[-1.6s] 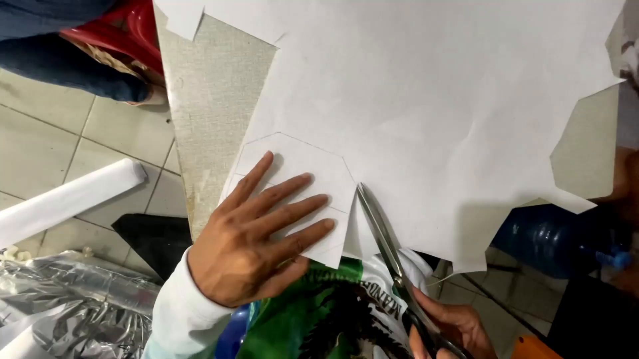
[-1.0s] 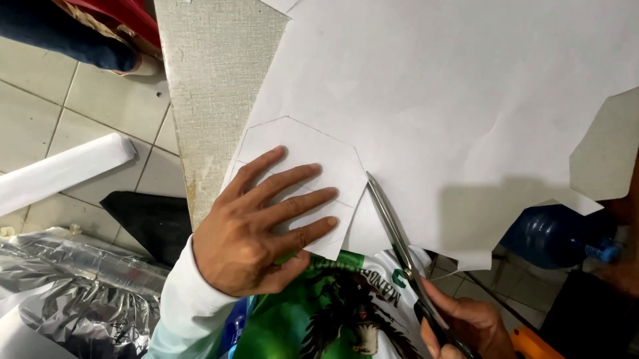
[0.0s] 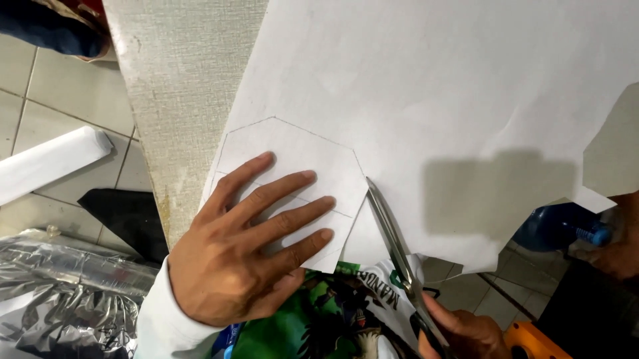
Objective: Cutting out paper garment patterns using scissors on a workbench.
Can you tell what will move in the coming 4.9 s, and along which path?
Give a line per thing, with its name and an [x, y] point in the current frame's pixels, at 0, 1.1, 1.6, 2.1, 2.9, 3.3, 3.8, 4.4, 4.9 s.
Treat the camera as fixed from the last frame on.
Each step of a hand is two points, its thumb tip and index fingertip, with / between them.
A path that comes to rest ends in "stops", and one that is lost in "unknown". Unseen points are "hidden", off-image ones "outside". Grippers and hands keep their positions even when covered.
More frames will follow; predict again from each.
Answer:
black-handled metal scissors: [410, 284] [408, 279] [409, 274] [411, 275] [410, 266] [406, 260] [492, 283] [627, 328] outside
left hand: [308, 260]/[327, 238] [304, 266]/[325, 236] [307, 264]/[329, 237] [311, 266]/[333, 238] [316, 262]/[334, 237] [314, 261]/[338, 237] [385, 318]/[398, 289] [491, 338]/[513, 314] outside/[611, 302]
right hand: outside/[427, 292] [445, 352]/[429, 288] [467, 345]/[438, 288] [465, 355]/[431, 282] [460, 345]/[434, 273] [452, 352]/[430, 270] [491, 289]/[484, 335] outside/[598, 311] outside

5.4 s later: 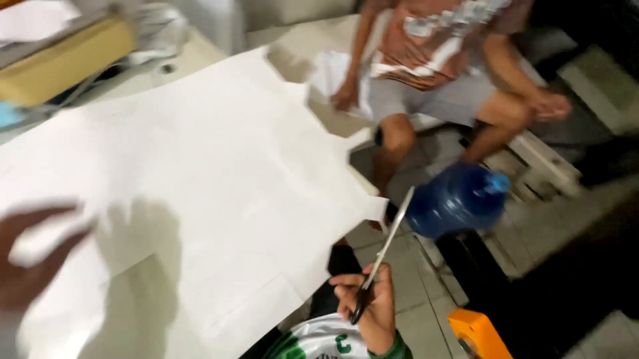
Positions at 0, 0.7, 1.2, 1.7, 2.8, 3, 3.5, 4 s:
black-handled metal scissors: [377, 264] [336, 241] [377, 233] [351, 103] [349, 292] [346, 301] [353, 303] [362, 342]
large white paper sheet: [175, 204] [188, 191] [166, 153] hidden [131, 208] [127, 216] [106, 241] [133, 262]
left hand: [77, 226]/[82, 205] [155, 125]/[126, 80] [61, 69]/[22, 41] unknown
right hand: [340, 284]/[364, 275] [305, 281]/[332, 262] [344, 259]/[368, 246] [321, 162]/[348, 134] [357, 300]/[346, 337] [363, 331]/[349, 298] [378, 339]/[363, 308] [388, 341]/outside

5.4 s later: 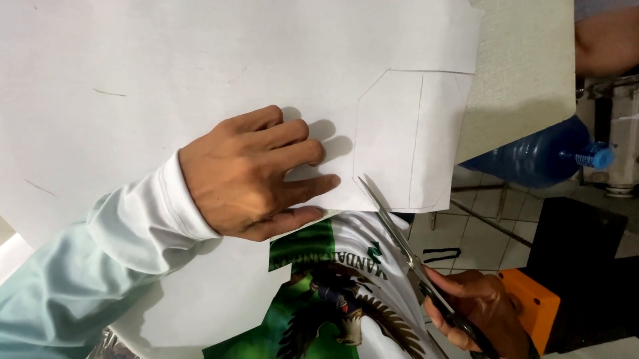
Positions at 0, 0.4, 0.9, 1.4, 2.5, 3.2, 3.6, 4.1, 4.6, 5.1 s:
black-handled metal scissors: [415, 264] [418, 267] [421, 267] [424, 265] [433, 269] [433, 271] [432, 268] [418, 279] [427, 243] [434, 243]
large white paper sheet: [200, 115] [200, 115] [200, 115] [200, 115] [200, 115] [200, 115] [200, 115] [200, 115] [217, 135] [219, 98]
left hand: [323, 209]/[323, 181] [325, 207]/[322, 181] [328, 202]/[314, 183] [328, 202]/[315, 178] [330, 199]/[308, 180] [330, 196]/[306, 181] [329, 202]/[308, 175] [348, 212]/[334, 167] [405, 174]/[366, 125] [415, 153]/[407, 145]
right hand: [444, 293]/[431, 287] [437, 273]/[439, 325] [446, 281]/[439, 314] [457, 301]/[443, 290] [456, 282]/[453, 305] [458, 284]/[458, 307] [463, 308]/[450, 285] [438, 295]/[442, 347] [449, 316]/[448, 256] [449, 313]/[449, 250]

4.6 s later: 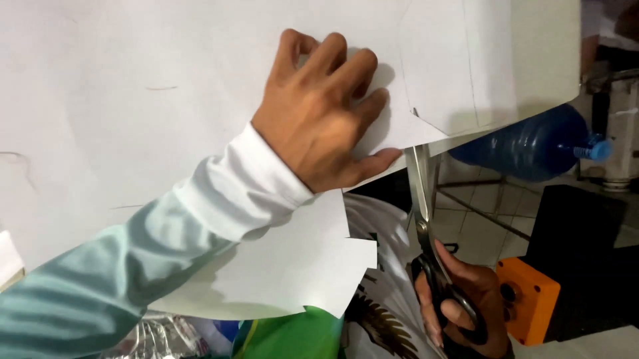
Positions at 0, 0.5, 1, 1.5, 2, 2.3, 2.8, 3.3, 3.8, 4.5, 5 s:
black-handled metal scissors: [423, 229] [430, 229] [430, 226] [422, 238] [426, 239] [424, 240] [423, 240] [424, 224] [422, 225] [424, 205] [424, 192]
large white paper sheet: [205, 115] [208, 68] [230, 28] stops
left hand: [401, 156]/[360, 103] [411, 132]/[402, 123] [406, 126]/[409, 126] [409, 129]/[407, 126] [401, 131]/[408, 127] [404, 135]/[413, 129] [405, 131]/[415, 127] [410, 135]/[421, 130] [411, 132]/[423, 128] [412, 135]/[426, 131] [411, 138]/[425, 134]
right hand: [444, 302]/[444, 242] [444, 299]/[445, 236] [440, 287]/[443, 232] [440, 254]/[422, 309] [450, 260]/[425, 279] [439, 258]/[432, 307] [438, 260]/[432, 310] [439, 288]/[440, 232] [437, 285]/[438, 234] [440, 271]/[440, 218] [431, 271]/[442, 205]

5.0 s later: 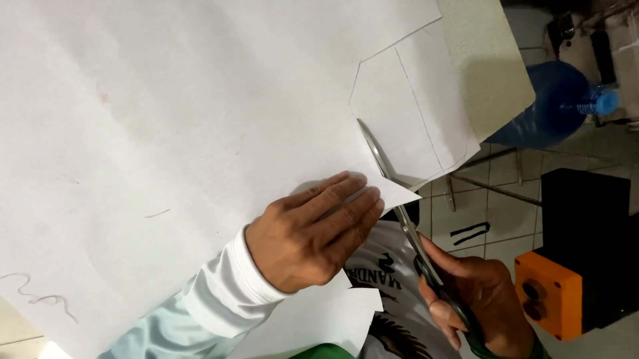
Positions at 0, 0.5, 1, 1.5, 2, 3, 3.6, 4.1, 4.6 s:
black-handled metal scissors: [408, 227] [409, 225] [406, 213] [404, 212] [408, 215] [582, 260] [556, 227] [494, 83] [463, 108]
small white paper pattern piece: hidden hidden [414, 104] [414, 104] [414, 104] [468, 106] [262, 50] [257, 28] outside
left hand: [370, 207]/[379, 205] [369, 210]/[379, 205] [369, 208]/[378, 205] [372, 207]/[380, 204] [383, 213]/[382, 202] [472, 126]/outside [270, 46]/outside [261, 52]/outside unknown
right hand: [430, 303]/[427, 236] [435, 302]/[430, 235] [439, 289]/[427, 225] [434, 293]/[425, 221] [443, 287]/[429, 225] [592, 345]/[570, 246] [540, 341]/[534, 228] [454, 206]/[493, 86] [453, 195]/[462, 83]

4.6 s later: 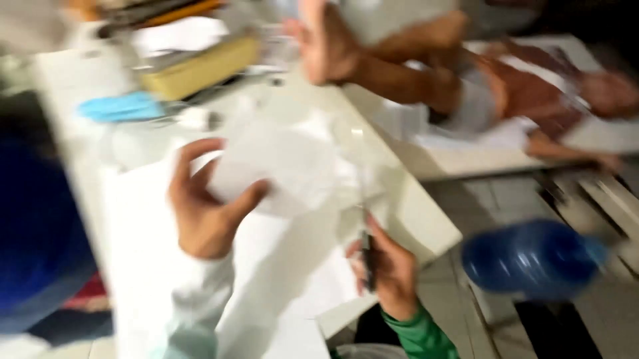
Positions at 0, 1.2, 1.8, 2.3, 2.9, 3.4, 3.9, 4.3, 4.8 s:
black-handled metal scissors: [364, 224] [396, 274] [393, 286] [394, 280] [396, 278] [395, 280] [395, 287] [399, 283] [397, 279]
small white paper pattern piece: [275, 168] [273, 193] [263, 195] [263, 192] [269, 189] stops
left hand: [265, 187]/[224, 160] [280, 226]/[264, 172] [270, 237]/[242, 178] [275, 236]/[247, 183] [279, 234]/[249, 175] [279, 237]/[243, 176] [272, 242]/[231, 171] [273, 240]/[234, 172] [280, 236]/[245, 182]
right hand: [362, 264]/[369, 216] outside/[386, 278] outside/[408, 289] outside/[410, 291] outside/[400, 278] outside/[408, 284] outside/[414, 298] [419, 311]/[411, 321] outside/[416, 290]

